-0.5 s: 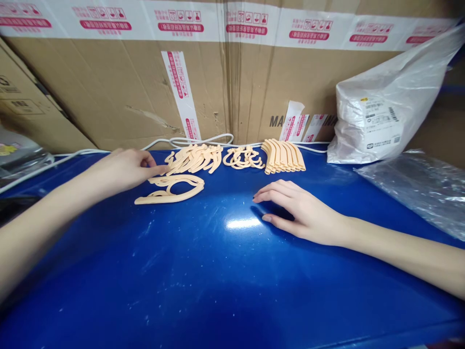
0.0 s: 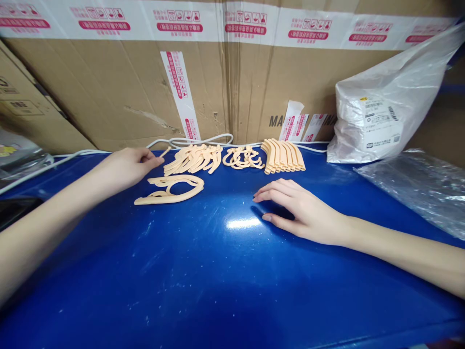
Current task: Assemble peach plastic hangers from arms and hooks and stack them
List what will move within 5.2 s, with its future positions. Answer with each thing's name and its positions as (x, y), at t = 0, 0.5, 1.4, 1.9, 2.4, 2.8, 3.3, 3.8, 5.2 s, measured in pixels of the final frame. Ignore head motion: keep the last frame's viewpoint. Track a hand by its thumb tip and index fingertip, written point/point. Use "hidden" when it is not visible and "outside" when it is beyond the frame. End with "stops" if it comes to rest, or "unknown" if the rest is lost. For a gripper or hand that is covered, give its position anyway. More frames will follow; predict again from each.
short peach hanger end piece with clip: (161, 156) (235, 181) (240, 203) (243, 190) stops
short peach hanger end piece with clip: hidden hidden hidden (180, 159) (186, 147) (249, 209) (243, 204) (244, 201) (242, 196)
left hand: (165, 159)/(155, 168) (220, 196)/(205, 209) (212, 187)/(204, 187) (180, 166)/(173, 167) (183, 157)/(179, 158) (231, 206)/(233, 211) (233, 203)/(233, 203) (235, 206)/(236, 202) (195, 161)/(194, 156)
right hand: (266, 217)/(255, 206) (268, 200)/(265, 168) (266, 201)/(265, 203) (267, 200)/(265, 201) (268, 199)/(266, 200) (269, 202)/(268, 195) (266, 201)/(265, 197) (265, 181)/(264, 177) (288, 206)/(291, 208)

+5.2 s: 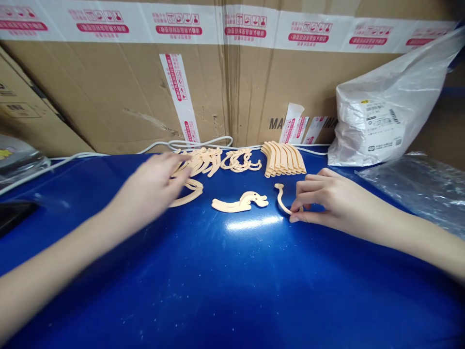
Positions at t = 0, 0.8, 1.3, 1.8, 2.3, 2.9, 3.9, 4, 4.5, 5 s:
long curved peach hanger arm: hidden hidden hidden (300, 157) (305, 154) (269, 240) (260, 236) (261, 236) (275, 237) (279, 240)
long curved peach hanger arm: hidden hidden hidden (296, 157) (301, 154) (267, 230) (255, 228) (255, 228) (271, 228) (271, 228)
left hand: (191, 169)/(191, 162) (179, 167)/(177, 166) (174, 161)/(172, 159) (200, 176)/(201, 167) (215, 203)/(222, 194) (236, 233)/(241, 216) (242, 249)/(241, 239) (242, 251)/(242, 242) (249, 250)/(245, 237) (262, 244)/(253, 242)
right hand: (289, 217)/(293, 218) (288, 204)/(291, 202) (292, 155)/(299, 145) (290, 154)/(297, 143) (292, 147)/(301, 140) (275, 242)/(261, 234) (269, 242)/(264, 237) (269, 245)/(264, 238) (288, 194)/(275, 189) (291, 193)/(283, 193)

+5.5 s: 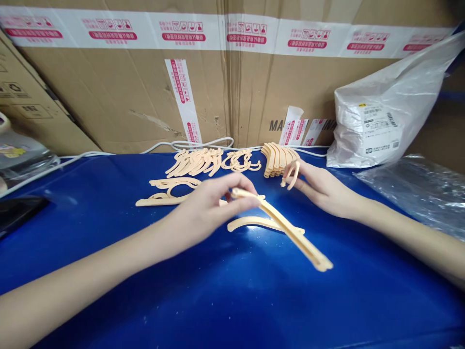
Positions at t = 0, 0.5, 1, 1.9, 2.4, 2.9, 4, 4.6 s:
peach plastic hanger hook: (294, 173) (265, 160) (266, 165) (262, 167) (259, 170) (254, 169) (257, 171) (259, 168)
long curved peach hanger arm: (286, 226) (227, 176) (236, 191) (244, 193) stops
left hand: (259, 199)/(256, 201) (234, 164)/(240, 178) (241, 194)/(232, 202) (246, 197)/(245, 199) (243, 199)/(241, 198) (241, 197)/(241, 196) (240, 197)/(241, 193) (238, 195)/(240, 192)
right hand: (286, 179)/(286, 184) (261, 175)/(262, 179) (259, 176)/(260, 169) (259, 179)/(259, 167) (253, 183)/(258, 170) (255, 182)/(250, 161) (253, 185)/(255, 163) (252, 183)/(256, 162)

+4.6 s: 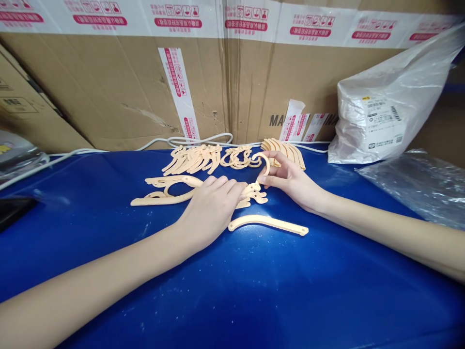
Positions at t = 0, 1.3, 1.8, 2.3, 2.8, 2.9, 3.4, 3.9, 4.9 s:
peach plastic hanger hook: (267, 164) (268, 165) (269, 164) (275, 158) (255, 158) (250, 159) (236, 159) (241, 165) (246, 159)
long curved peach hanger arm: (246, 191) (247, 189) (248, 189) (246, 187) (225, 205) (219, 209) (210, 200) (208, 209) (212, 208)
long curved peach hanger arm: (268, 221) (268, 221) (268, 221) (268, 221) (263, 221) (267, 218) (261, 190) (259, 185) (264, 190)
left hand: (241, 194)/(243, 190) (236, 195)/(245, 184) (240, 194)/(246, 184) (252, 187)/(243, 191) (250, 183)/(254, 199) (246, 181)/(252, 194) (238, 176)/(239, 184) (243, 175)/(249, 183) (251, 178)/(255, 180)
right hand: (257, 180)/(261, 157) (257, 182)/(258, 157) (258, 181)/(260, 159) (258, 180)/(267, 165) (266, 227)/(272, 223) (268, 221)/(271, 221) (264, 189)/(263, 194) (262, 187)/(269, 192) (260, 192)/(270, 198)

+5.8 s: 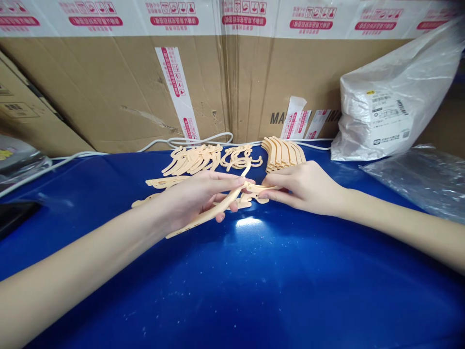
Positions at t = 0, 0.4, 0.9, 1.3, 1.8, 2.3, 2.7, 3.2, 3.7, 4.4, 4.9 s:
short peach hanger end piece with clip: (243, 203) (243, 203) (243, 203) (243, 203) (243, 203) (243, 203) (243, 203) (243, 203) (243, 203) (238, 199) (234, 180)
peach plastic hanger hook: (248, 164) (249, 166) (250, 165) (252, 168) (253, 170) (259, 180) (253, 174) (259, 181) (270, 187) (270, 177) (270, 168)
long curved peach hanger arm: (210, 213) (213, 215) (221, 211) (226, 207) (229, 209) (196, 225) (197, 216) (261, 226) (280, 221) (282, 217) (265, 209)
long curved peach hanger arm: (266, 189) (263, 194) (262, 198) (263, 199) (262, 201) (275, 196) (262, 171) (271, 178) (274, 180) (269, 182) (278, 162)
left hand: (250, 181)/(254, 191) (251, 189)/(256, 197) (246, 189)/(255, 196) (247, 190)/(251, 206) (248, 191)/(246, 214) (258, 221)/(241, 224) (254, 212)/(231, 219) (263, 234)/(247, 231) (260, 224)/(254, 222) (244, 205)/(247, 200) (236, 184)/(245, 187)
right hand: (261, 195)/(268, 195) (259, 201)/(262, 201) (258, 204)/(267, 208) (254, 205)/(272, 210) (255, 206)/(279, 211) (256, 216)/(275, 203) (260, 195)/(258, 183) (270, 184)/(267, 180) (277, 182)/(275, 181) (271, 219)/(278, 211) (269, 216)/(269, 215)

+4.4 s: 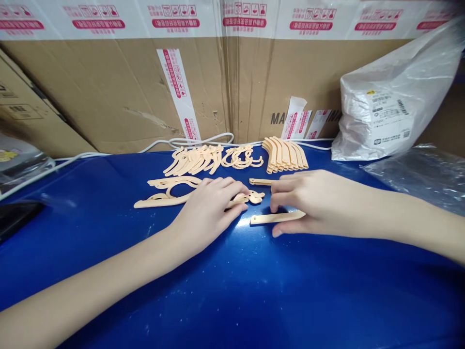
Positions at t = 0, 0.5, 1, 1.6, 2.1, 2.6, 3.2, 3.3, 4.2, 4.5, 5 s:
short peach hanger end piece with clip: (240, 199) (237, 180) (238, 187) (234, 194) (237, 201) stops
peach plastic hanger hook: (272, 177) (272, 169) (270, 166) (268, 166) (266, 170) stops
long curved peach hanger arm: (283, 216) (267, 208) (264, 190) (261, 194) (259, 200) stops
long curved peach hanger arm: (270, 182) (279, 162) (275, 161) (275, 155) (272, 160) (271, 163) stops
left hand: (246, 204)/(249, 200) (239, 184)/(247, 187) (243, 190)/(231, 207) (248, 202)/(229, 210) (242, 209)/(225, 209) (244, 209)/(227, 211) (251, 211)/(226, 216) (249, 209)/(225, 216) (245, 208)/(227, 216) (252, 203)/(231, 221) (253, 208)/(231, 218)
right hand: (273, 218)/(279, 210) (271, 215)/(271, 214) (263, 197)/(260, 188) (264, 202)/(259, 192) (263, 205)/(252, 195) (264, 206)/(251, 193) (263, 208)/(249, 194) (263, 208)/(249, 194) (262, 208)/(246, 195) (264, 207)/(250, 194) (264, 207)/(250, 194)

